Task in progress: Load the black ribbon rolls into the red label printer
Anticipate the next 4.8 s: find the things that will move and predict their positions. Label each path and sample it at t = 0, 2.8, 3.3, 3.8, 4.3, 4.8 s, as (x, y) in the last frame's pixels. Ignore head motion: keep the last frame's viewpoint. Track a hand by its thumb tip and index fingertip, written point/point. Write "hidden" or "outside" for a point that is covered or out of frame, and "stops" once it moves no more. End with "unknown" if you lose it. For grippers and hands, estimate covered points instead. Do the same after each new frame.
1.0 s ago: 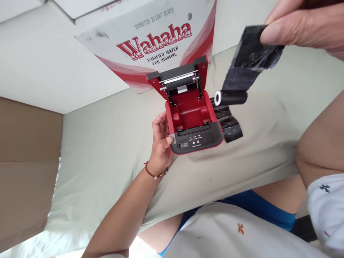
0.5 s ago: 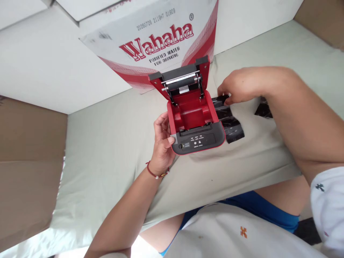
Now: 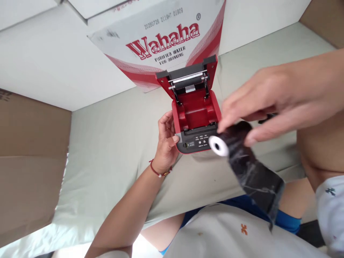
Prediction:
black ribbon roll: (238, 147) (201, 138) (199, 129) (198, 122) (197, 116) (196, 116)
left hand: (178, 137)/(172, 113) (173, 140)/(163, 123) (177, 137)/(160, 107) (176, 137)/(170, 112) (174, 136)/(173, 112) (171, 132)/(172, 113)

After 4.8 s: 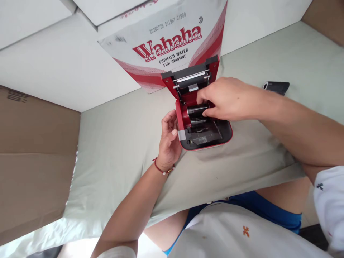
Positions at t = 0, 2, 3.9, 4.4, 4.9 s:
black ribbon roll: (276, 87) (220, 123) (201, 135) (201, 135) (202, 128)
black ribbon roll: (198, 115) (237, 143) stops
left hand: (174, 130)/(175, 112) (177, 126)/(177, 117) (175, 137)/(170, 120) (178, 134)/(163, 108) (179, 134)/(168, 110)
right hand: (206, 109)/(202, 110) (217, 116)/(207, 106) (215, 112)/(221, 119) unknown

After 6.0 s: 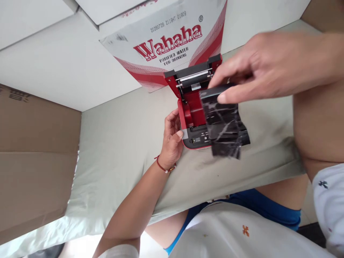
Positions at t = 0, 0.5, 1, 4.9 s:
black ribbon roll: (219, 111) (259, 104) stops
black ribbon roll: (243, 134) (235, 118) (235, 133) hidden
right hand: (218, 93)/(211, 95) (236, 106)/(227, 100) (234, 113)/(217, 107) unknown

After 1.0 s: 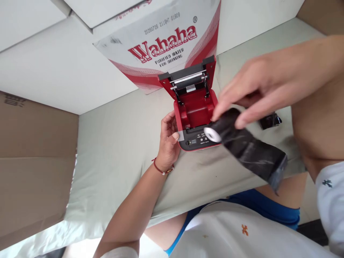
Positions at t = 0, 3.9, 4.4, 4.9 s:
black ribbon roll: (232, 134) hidden (196, 110) (223, 72)
left hand: (174, 134)/(175, 113) (180, 134)/(170, 116) (173, 132)/(171, 116) (175, 126)/(175, 119)

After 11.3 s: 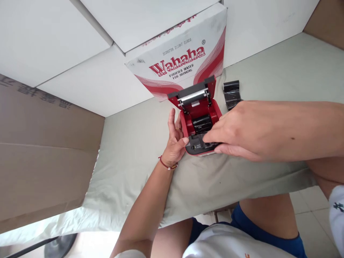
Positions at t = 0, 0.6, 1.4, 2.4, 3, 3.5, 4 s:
black ribbon roll: (203, 125) (205, 120) (252, 131) stops
black ribbon roll: (232, 94) (232, 94) (232, 94) (223, 124) (201, 119) (201, 127) (201, 127)
left hand: (187, 139)/(173, 106) (185, 138)/(181, 108) (183, 137)/(180, 110) (183, 136)/(180, 109) (184, 136)/(181, 110) (185, 135)/(182, 109) (199, 153)/(203, 137)
right hand: (211, 145)/(216, 148) (202, 111)/(207, 121) unknown

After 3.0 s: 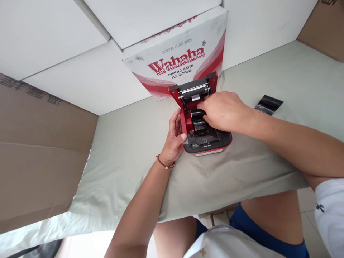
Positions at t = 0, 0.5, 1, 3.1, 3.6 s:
black ribbon roll: (200, 120) (200, 127) (200, 127) hidden (203, 140)
left hand: (183, 136)/(180, 110) (184, 135)/(181, 109) (199, 153)/(203, 137) (182, 140)/(174, 114) (182, 141)/(175, 112)
right hand: (209, 113)/(202, 114) (203, 125)/(195, 134) (203, 120)/(200, 126) unknown

